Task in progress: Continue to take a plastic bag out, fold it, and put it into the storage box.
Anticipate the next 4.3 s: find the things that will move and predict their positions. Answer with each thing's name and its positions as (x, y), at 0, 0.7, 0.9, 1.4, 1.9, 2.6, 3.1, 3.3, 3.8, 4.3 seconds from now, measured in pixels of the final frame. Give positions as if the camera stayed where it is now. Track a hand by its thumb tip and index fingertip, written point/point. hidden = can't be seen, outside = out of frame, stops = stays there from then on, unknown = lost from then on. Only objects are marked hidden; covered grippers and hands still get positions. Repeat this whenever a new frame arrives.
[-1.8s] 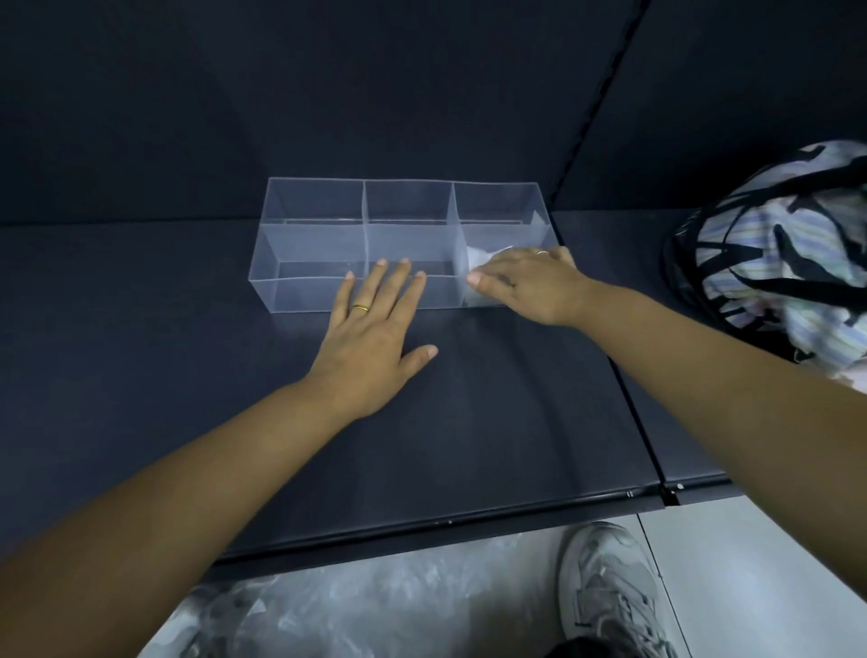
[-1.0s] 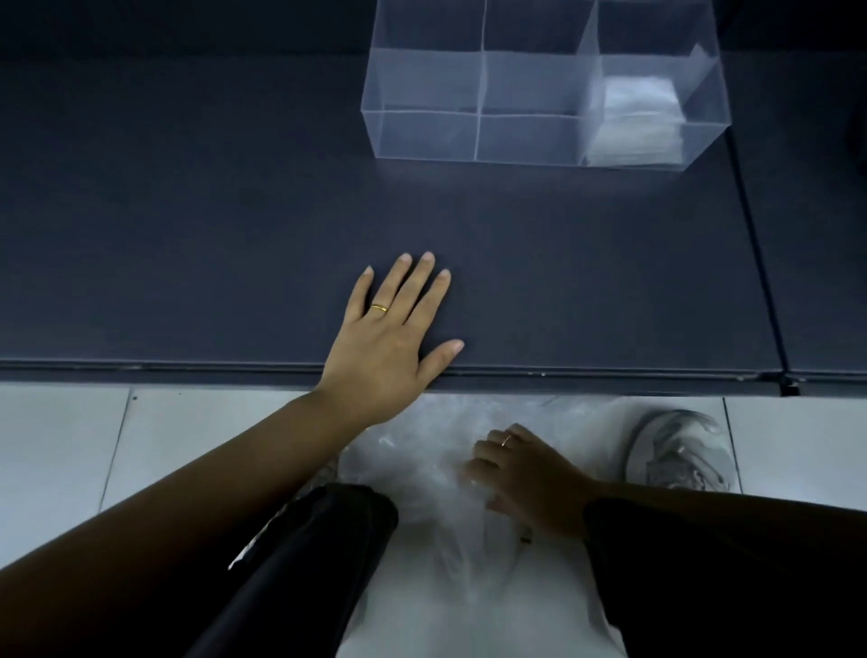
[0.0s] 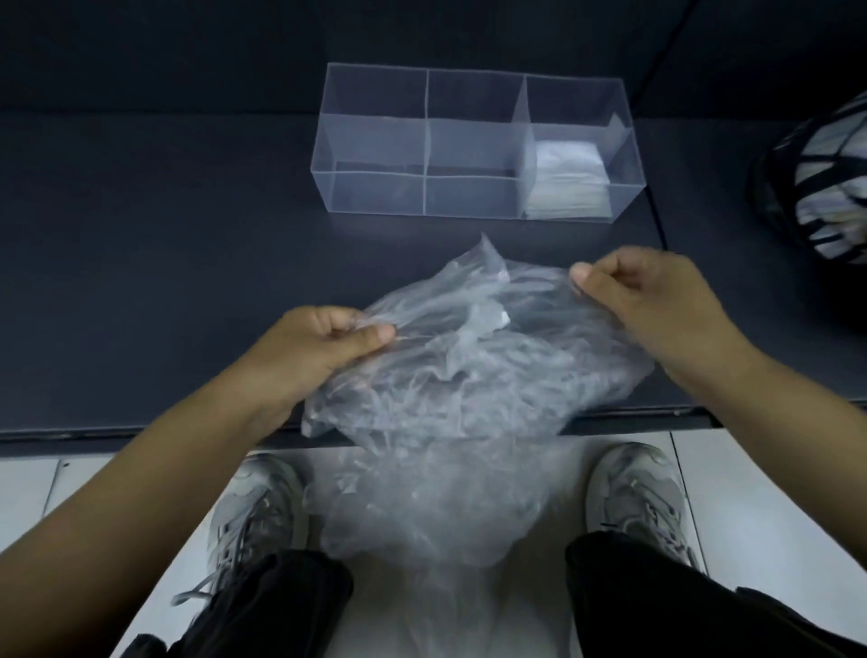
clear plastic bag: (477, 355) (463, 334) (468, 331) (552, 361) (483, 362) (395, 325) (360, 336) (395, 332) (437, 303) (427, 312)
left hand: (397, 333)/(400, 340) (460, 239)/(421, 226) (471, 246)/(476, 225) (411, 309)/(391, 346) (458, 217)/(461, 237) (322, 235)/(330, 251) (298, 236)/(306, 247) (319, 235)/(326, 248) (330, 345)/(344, 368) (327, 357)/(334, 362)
right hand: (567, 266)/(580, 296) (506, 305)/(515, 318) (538, 291)/(548, 308) (642, 236)/(645, 255) (522, 250)/(521, 242) (535, 307)/(532, 316) (569, 307)/(587, 287) (608, 248)/(616, 225) (531, 396)/(512, 368) (591, 373)/(613, 389)

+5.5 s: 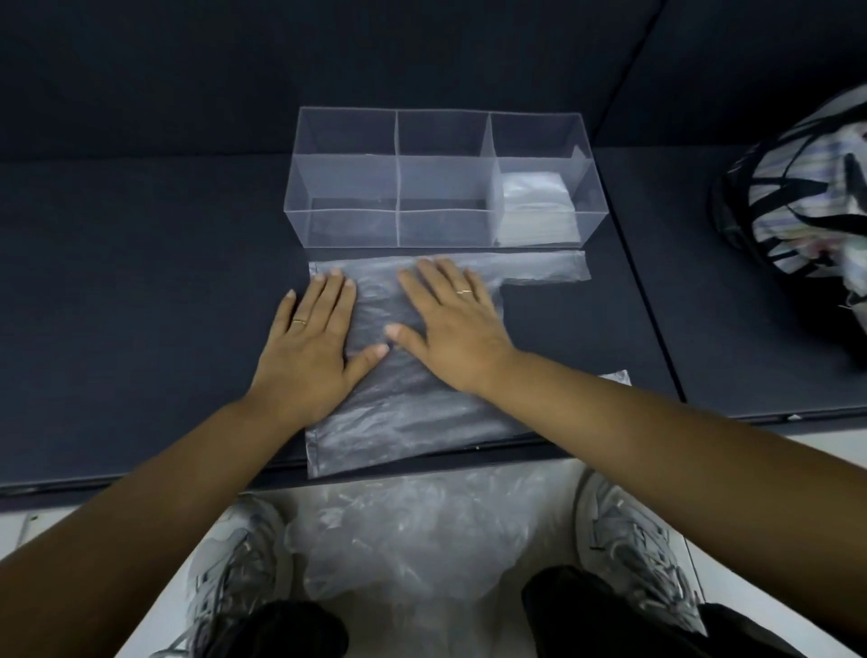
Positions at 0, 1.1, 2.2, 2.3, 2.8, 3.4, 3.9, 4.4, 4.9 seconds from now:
clear plastic bag: (406, 369) (406, 369) (393, 332) (395, 329) (396, 328) (366, 330) (402, 330) (418, 337) (420, 332)
left hand: (386, 342)/(348, 276) (387, 493)/(378, 396) (288, 306)/(289, 318) (291, 301)/(286, 326) (363, 341)/(345, 293) (381, 373)/(335, 299) (414, 396)/(390, 317) (409, 387)/(417, 366) (342, 350)/(349, 350)
right hand: (392, 326)/(403, 266) (596, 357)/(630, 310) (551, 284)/(554, 296) (543, 281)/(556, 296) (537, 278)/(555, 287) (378, 340)/(378, 283) (473, 378)/(475, 355) (489, 370)/(494, 353) (485, 323)/(486, 338)

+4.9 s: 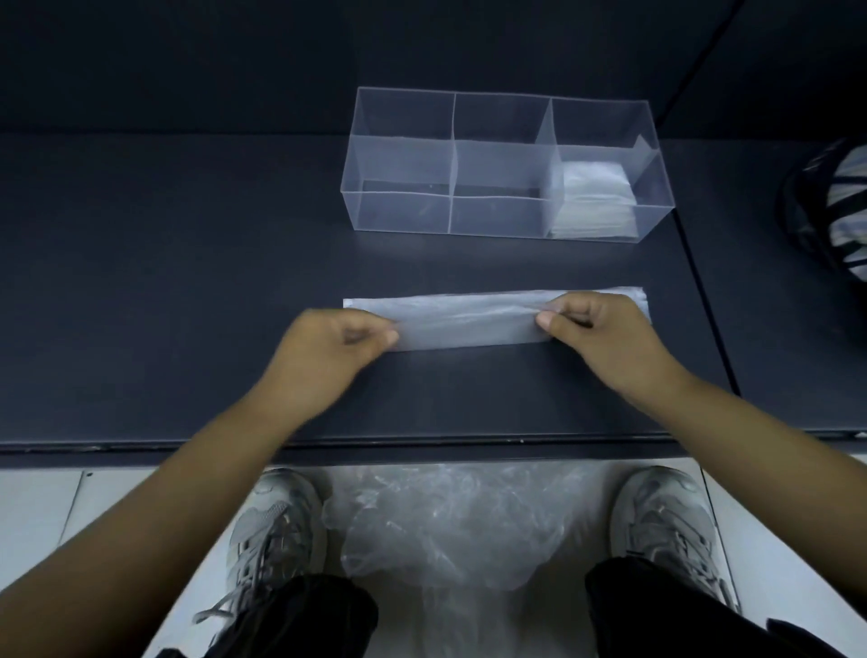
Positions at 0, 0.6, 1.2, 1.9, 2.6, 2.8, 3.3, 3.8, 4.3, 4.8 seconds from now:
clear plastic bag: (471, 320) (476, 318) (489, 319) (499, 320) (519, 342) (485, 326) (472, 345) (465, 341) (462, 341) (475, 340)
left hand: (393, 334)/(399, 335) (462, 381)/(441, 310) (458, 385)/(436, 325) (453, 377)/(440, 321) (575, 340)/(585, 355) (510, 315)/(545, 317) (426, 271)/(445, 275) (490, 400)/(502, 406) (520, 446)/(505, 381) (487, 396)/(497, 381)
right hand: (537, 316)/(537, 331) (534, 311)/(536, 315) (537, 352)/(541, 284) (629, 318)/(635, 321) (644, 303)/(582, 300) (544, 349)/(513, 321) (518, 376)/(527, 362) (519, 375)/(527, 368) (513, 372)/(523, 369) (544, 384)/(521, 322)

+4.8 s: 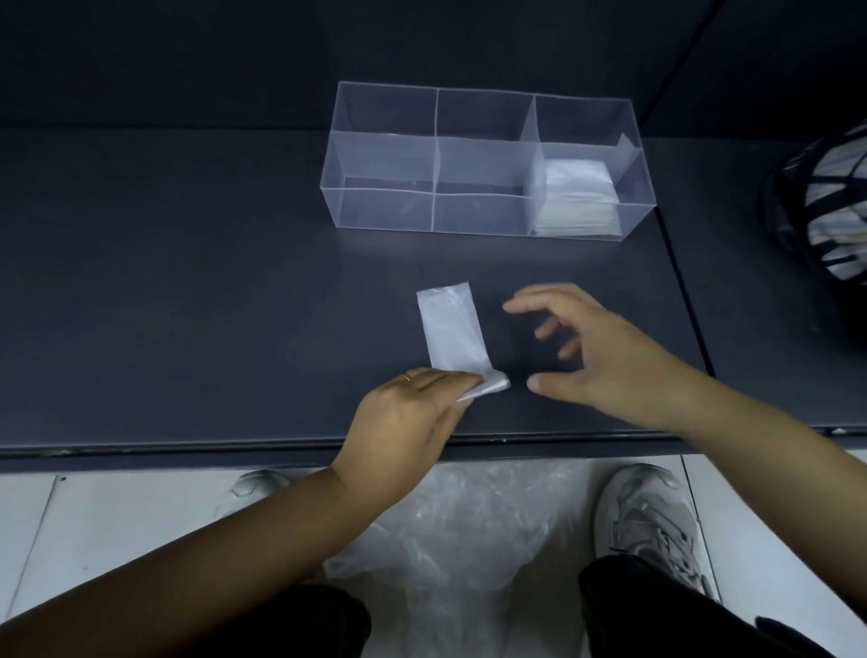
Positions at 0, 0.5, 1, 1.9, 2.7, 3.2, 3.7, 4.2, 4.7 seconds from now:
clear plastic bag: (457, 339) (460, 336) (439, 329) (447, 338) (466, 353) (563, 254) (580, 185) (571, 179) (582, 183)
left hand: (468, 396)/(479, 380) (441, 304)/(448, 313) (453, 356)/(411, 293) (441, 355)/(432, 304) (491, 362)/(428, 262) (514, 245)/(516, 245) (493, 262)/(478, 182) (481, 317)/(464, 236) (451, 408)/(435, 340)
right hand: (526, 383)/(502, 321) (475, 334)/(484, 345) (448, 316)/(456, 321) (441, 309)/(458, 321) (478, 346)/(488, 316) (584, 235)/(589, 255) (599, 166)/(630, 148) (546, 178)/(557, 214) (481, 619)/(471, 554)

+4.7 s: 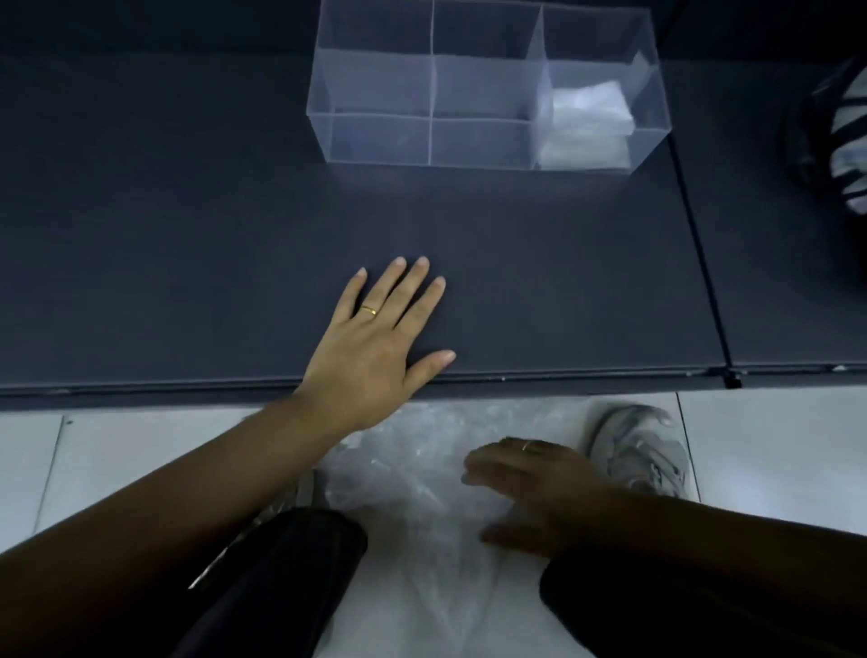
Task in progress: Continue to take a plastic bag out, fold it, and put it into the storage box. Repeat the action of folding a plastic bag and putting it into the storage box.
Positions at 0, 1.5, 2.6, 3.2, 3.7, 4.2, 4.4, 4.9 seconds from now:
clear plastic bag: hidden (482, 305) (458, 334) (423, 318) (416, 293) (522, 268) (523, 263) (515, 259)
left hand: (448, 347)/(433, 280) (502, 267)/(512, 210) (505, 233)/(488, 204) (360, 196)/(365, 244) (357, 190)/(358, 203) (317, 180)/(326, 192) (403, 250)/(399, 266) (411, 324)/(410, 318)
right hand: (477, 543)/(468, 487) (520, 278)/(522, 216) (527, 189)/(525, 215) (561, 295)/(568, 226) (597, 246)/(602, 269) (698, 164)/(732, 148) (728, 219)/(687, 223) (716, 289)/(732, 280)

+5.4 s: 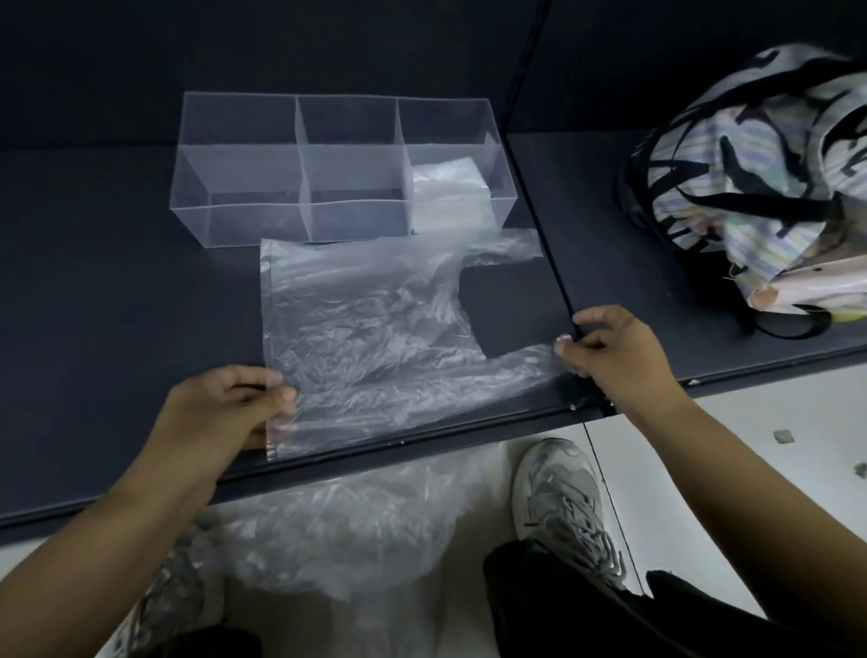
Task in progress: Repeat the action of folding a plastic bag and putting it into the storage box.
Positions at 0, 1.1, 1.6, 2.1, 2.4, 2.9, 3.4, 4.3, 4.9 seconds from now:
clear plastic bag: (386, 342) (336, 357) (336, 357) (336, 357) (312, 369) (338, 349) (346, 326) (302, 339) (302, 339)
left hand: (293, 388)/(285, 381) (294, 331)/(258, 269) (351, 426)/(322, 359) (291, 485)/(323, 445) (295, 470)/(309, 456) (194, 364)/(216, 357) (220, 302)/(217, 288) (201, 387)/(209, 412) (210, 371)/(228, 404)
right hand: (554, 339)/(570, 325) (524, 284)/(559, 249) (451, 373)/(464, 312) (378, 517)/(368, 425) (414, 429)/(414, 425) (534, 302)/(539, 328) (484, 272)/(499, 290) (328, 345)/(328, 287) (326, 344)/(327, 286)

